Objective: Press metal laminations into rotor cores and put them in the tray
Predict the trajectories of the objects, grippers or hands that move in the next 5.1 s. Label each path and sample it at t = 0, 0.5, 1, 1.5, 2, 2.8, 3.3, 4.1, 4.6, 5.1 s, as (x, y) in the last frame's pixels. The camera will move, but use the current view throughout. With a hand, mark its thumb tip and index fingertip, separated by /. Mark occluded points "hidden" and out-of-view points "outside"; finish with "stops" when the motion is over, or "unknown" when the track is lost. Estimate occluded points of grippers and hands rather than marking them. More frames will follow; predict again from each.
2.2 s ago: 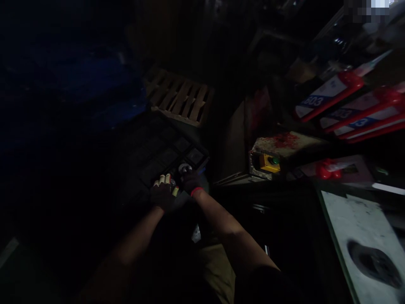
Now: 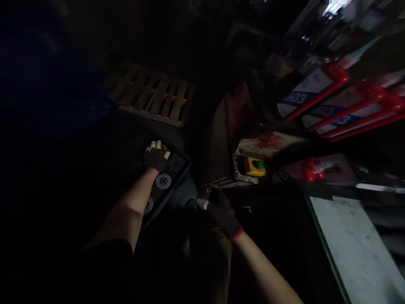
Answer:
cylindrical metal rotor core: (159, 152) (158, 153) (158, 150) (167, 157) (167, 157) hidden hidden hidden hidden hidden
cylindrical metal rotor core: (206, 198) (176, 163) (179, 162) (179, 162) (179, 162) hidden hidden hidden hidden hidden
left hand: (168, 151)/(160, 142) (164, 151)/(158, 142) (167, 147)/(163, 147) outside outside outside unknown
right hand: (201, 199)/(205, 186) (172, 166)/(176, 157) (262, 291)/(265, 269) outside outside outside outside unknown

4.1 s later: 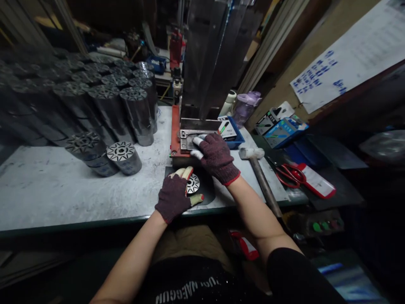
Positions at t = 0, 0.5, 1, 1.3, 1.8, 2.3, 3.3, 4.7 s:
right hand: (191, 149)/(192, 140) (197, 188)/(196, 185) (195, 162)/(194, 152) (194, 151)/(193, 144) (190, 185)/(188, 180) (194, 149)/(194, 143) (192, 177)/(191, 172) (192, 184)/(188, 178)

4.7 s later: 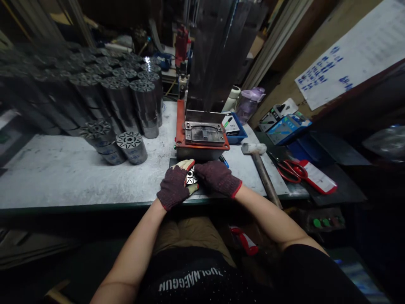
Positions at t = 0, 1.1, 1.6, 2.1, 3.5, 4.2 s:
right hand: (195, 174)/(191, 169) (191, 174)/(188, 169) (197, 168)/(199, 170) (197, 141)/(198, 137) (194, 181)/(192, 177) (197, 140)/(198, 135)

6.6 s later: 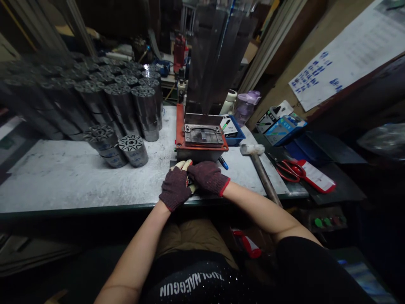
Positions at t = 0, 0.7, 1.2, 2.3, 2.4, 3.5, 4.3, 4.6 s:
right hand: (190, 174)/(188, 168) (198, 153)/(196, 148) (191, 168)/(191, 159) (194, 172)/(191, 170) (194, 174)/(192, 172) (192, 165)/(192, 162) (195, 179)/(192, 174) (196, 178)/(193, 173)

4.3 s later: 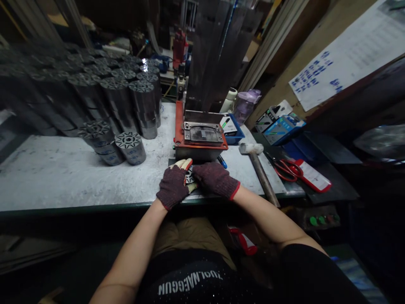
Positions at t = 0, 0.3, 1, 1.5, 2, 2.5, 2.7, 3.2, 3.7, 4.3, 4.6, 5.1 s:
right hand: (193, 178)/(190, 173) (194, 177)/(191, 172) (199, 142)/(199, 139) (189, 170)/(187, 166) (197, 140)/(198, 135) (192, 175)/(190, 170) (191, 167)/(191, 159) (196, 142)/(196, 132) (197, 180)/(193, 175) (199, 144)/(202, 131) (198, 141)/(198, 138) (191, 173)/(187, 168)

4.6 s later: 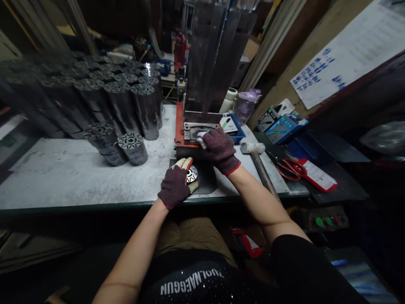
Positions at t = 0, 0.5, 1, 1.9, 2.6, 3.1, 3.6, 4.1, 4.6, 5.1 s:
right hand: (199, 141)/(199, 138) (192, 173)/(188, 168) (192, 171)/(191, 164) (192, 175)/(192, 173) (197, 141)/(200, 129) (195, 142)/(198, 129) (196, 176)/(194, 170) (194, 173)/(193, 169) (199, 147)/(203, 135) (198, 167)/(195, 163)

